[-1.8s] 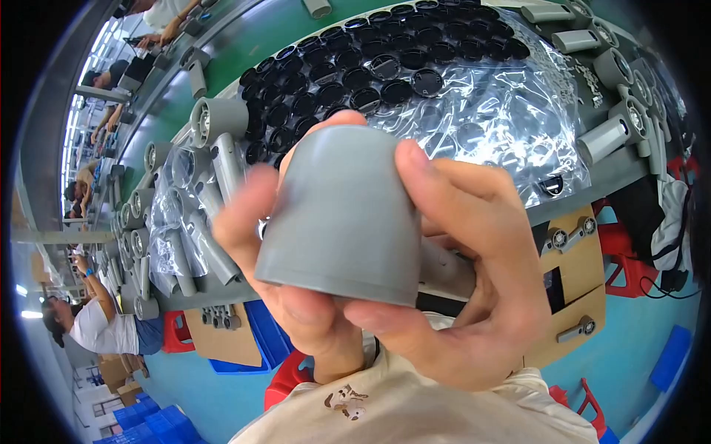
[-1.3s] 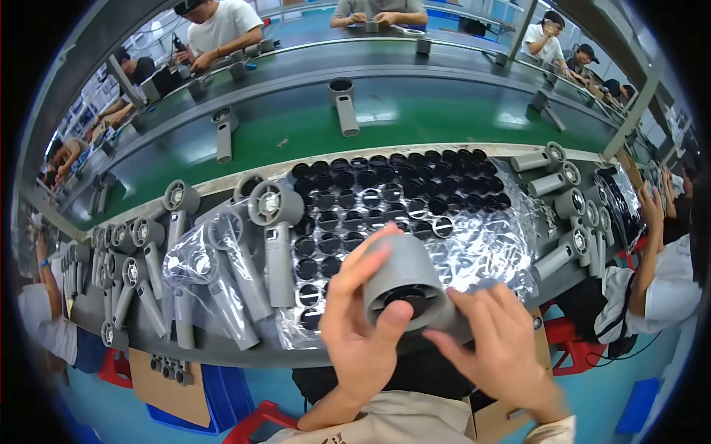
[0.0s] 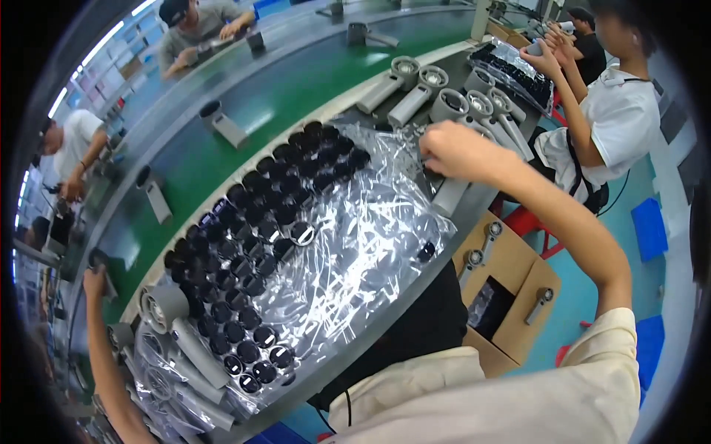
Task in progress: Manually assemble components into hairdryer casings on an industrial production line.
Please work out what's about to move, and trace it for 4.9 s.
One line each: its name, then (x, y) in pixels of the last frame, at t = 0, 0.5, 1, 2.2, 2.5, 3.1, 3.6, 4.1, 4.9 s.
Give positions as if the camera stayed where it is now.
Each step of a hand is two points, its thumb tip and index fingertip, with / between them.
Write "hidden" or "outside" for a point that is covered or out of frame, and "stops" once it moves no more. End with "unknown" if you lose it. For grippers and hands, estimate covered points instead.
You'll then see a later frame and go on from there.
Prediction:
gray hairdryer casing: (103, 272) (111, 312) (328, 300) (305, 302) (323, 302) (276, 304) (330, 296) (317, 306) (306, 309)
round black cap: (301, 234) (301, 234) (301, 234) (301, 234) (301, 234) (304, 224) (295, 254) (270, 308) (287, 309)
left hand: (106, 251)/(102, 259) (77, 290)/(85, 283) (306, 372)/(272, 342) (312, 353)/(267, 337) (316, 349)/(285, 332) (258, 329)/(257, 302) (274, 335)/(266, 293) (265, 356)/(238, 311) (290, 352)/(220, 326)
right hand: (439, 157)/(437, 153) (434, 145)/(436, 140) (332, 282)/(308, 282) (299, 320)/(276, 317) (329, 297)/(331, 274) (319, 227)/(322, 208) (327, 267)/(330, 237) (328, 338)/(293, 255) (338, 340)/(286, 285)

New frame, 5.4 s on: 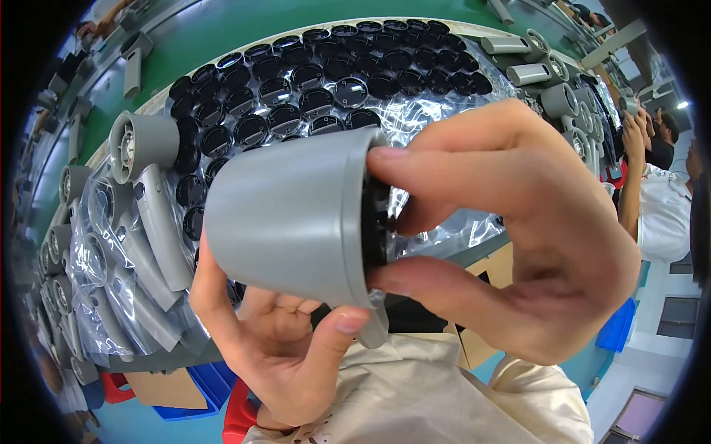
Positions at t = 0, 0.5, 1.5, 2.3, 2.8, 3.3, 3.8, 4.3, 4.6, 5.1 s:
gray hairdryer casing: (298, 220) (357, 226) (368, 265) (410, 253) (405, 282) (379, 261) (420, 325) (361, 302) (331, 276) (378, 327)
round black cap: (378, 222) (386, 205) (417, 367) (448, 331) (463, 368) (414, 336) hidden hidden hidden (347, 296)
left hand: (354, 307)/(211, 221) (352, 301)/(246, 191) (417, 400)/(273, 219) (413, 436)/(252, 273) (483, 420)/(277, 160) (408, 394)/(285, 156) outside/(318, 371) outside/(286, 285) (351, 409)/(317, 307) (356, 351)/(296, 165)
right hand: (396, 273)/(374, 172) (416, 248)/(408, 115) (411, 396)/(441, 203) (413, 350)/(502, 190) (455, 440)/(537, 210) (409, 384)/(475, 198) (449, 438)/(540, 250) (372, 395)/(446, 220) (340, 359)/(384, 218) (433, 334)/(407, 210)

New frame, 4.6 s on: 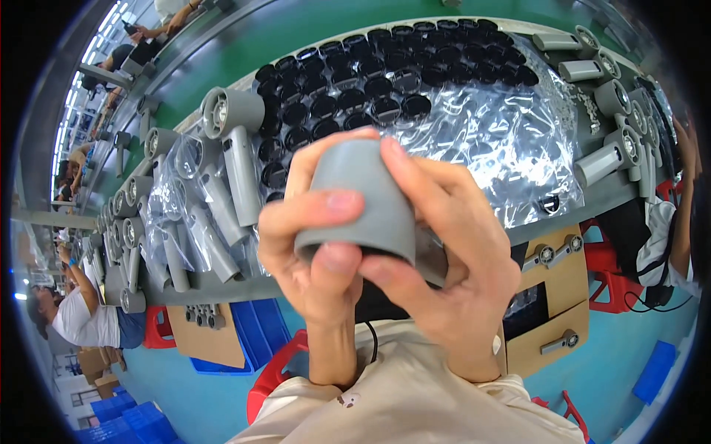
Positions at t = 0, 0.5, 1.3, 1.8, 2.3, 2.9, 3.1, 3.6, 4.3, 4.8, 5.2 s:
gray hairdryer casing: (358, 200) (388, 247) (251, 14) (259, 26) (212, 36) stops
gray hairdryer casing: (234, 131) (234, 131) (234, 131) (234, 131) (234, 131) (239, 61) (213, 63) (100, 109) (464, 207) (367, 243) (365, 242)
round black cap: hidden (366, 213) (241, 1) (260, 12) (215, 23) (215, 23) (215, 23) (215, 23) hidden hidden hidden
left hand: (338, 293)/(333, 200) (325, 175)/(339, 118) outside (258, 9)/(252, 18) (192, 44)/(189, 43) (210, 129)/(206, 103) (210, 114)/(207, 95) (188, 118)/(169, 94) (276, 176)/(340, 161) (248, 174)/(325, 140) (229, 184)/(316, 154)
right hand: (356, 279)/(400, 156) (434, 260)/(424, 156) (602, 141)/(596, 127) (583, 116)/(579, 100) (574, 101)/(576, 96) (576, 104)/(578, 96) (582, 90)/(584, 86) (439, 117)/(450, 97) (392, 411)/(404, 404) (421, 233)/(387, 211) (376, 264)/(344, 240)

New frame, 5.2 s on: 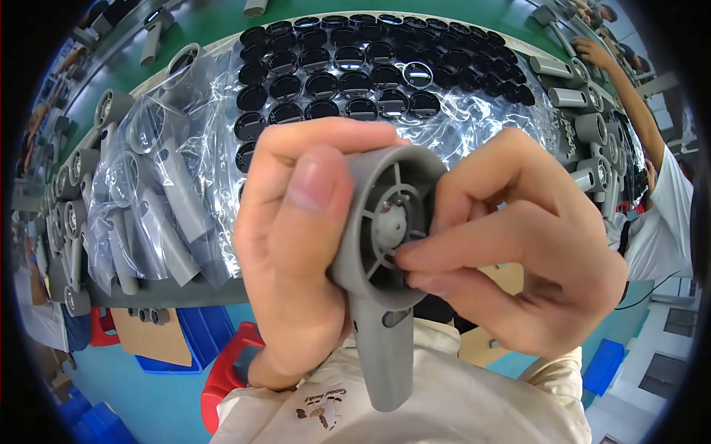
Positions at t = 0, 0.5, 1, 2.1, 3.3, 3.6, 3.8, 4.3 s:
gray hairdryer casing: (387, 250) (383, 244) (390, 257) (350, 224) (355, 210) (363, 211) (375, 215) (412, 221)
round black cap: (423, 104) (423, 104) (423, 104) (424, 113) (447, 226) (419, 229) (412, 235) (435, 198)
left hand: (248, 167)/(363, 143) (255, 164)/(363, 147) (320, 186)/(353, 171) (267, 156)/(326, 145) (227, 219)/(334, 143) (295, 193)/(369, 153) (295, 186)/(366, 155) (265, 164)/(375, 124)
right hand: (421, 279)/(416, 260) (426, 262)/(427, 238) (428, 277)/(439, 260) (441, 127)/(455, 112) (431, 310)/(466, 192) (423, 294)/(437, 202) (420, 289)/(422, 197) (438, 240)/(443, 107)

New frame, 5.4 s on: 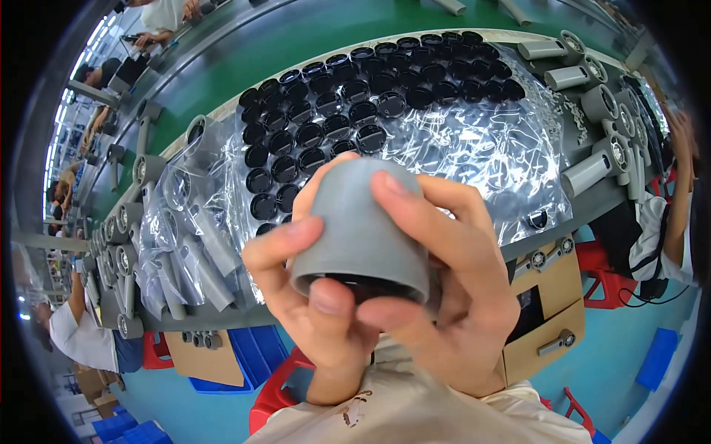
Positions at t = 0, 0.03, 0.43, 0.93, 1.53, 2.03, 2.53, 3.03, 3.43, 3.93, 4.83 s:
gray hairdryer casing: (361, 233) (357, 238) (348, 253) (433, 246) (446, 261) (405, 218) (438, 260) (395, 246) (383, 257) (542, 301) (639, 300)
round black cap: (364, 289) (361, 295) hidden hidden hidden (430, 263) (421, 283) (412, 304) (403, 321) (537, 326) hidden
left hand: (326, 291)/(288, 219) (321, 297)/(287, 219) (317, 335)/(305, 252) outside/(297, 281) (481, 361)/(382, 169) (425, 285)/(377, 149) (451, 429)/(386, 248) (373, 375)/(313, 211) (376, 385)/(305, 261) (573, 345)/(586, 273) (633, 279)/(628, 273)
right hand: (359, 313)/(393, 190) (359, 317)/(395, 194) (371, 318)/(395, 215) (422, 377)/(464, 211) (486, 389)/(536, 205) (434, 315)/(498, 176) (425, 397)/(533, 209) (420, 390)/(478, 176) (383, 382)/(438, 205) (540, 377)/(534, 346) (637, 336)/(656, 318)

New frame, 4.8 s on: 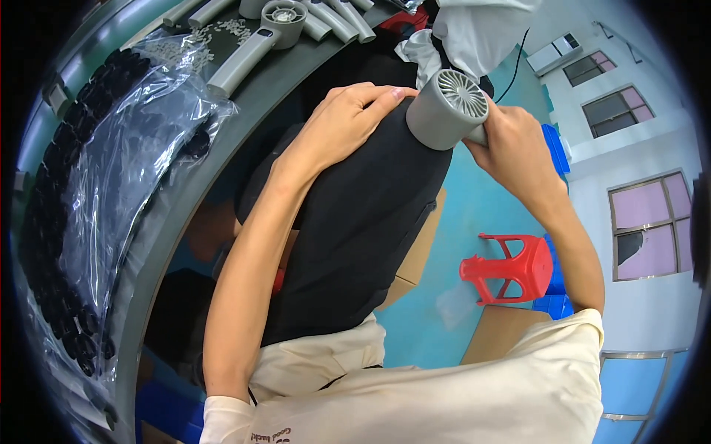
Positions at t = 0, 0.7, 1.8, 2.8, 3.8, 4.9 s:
gray hairdryer casing: (448, 111) (447, 105) (383, 152) hidden (32, 165) (32, 165)
left hand: (397, 93)/(396, 96) (384, 87)/(395, 86) (413, 406)/outside unknown
right hand: (468, 136)/(474, 102) (509, 124)/(502, 101) (379, 311)/(326, 212) (205, 338)/(179, 327) (238, 31)/(235, 29) (236, 17)/(242, 12)

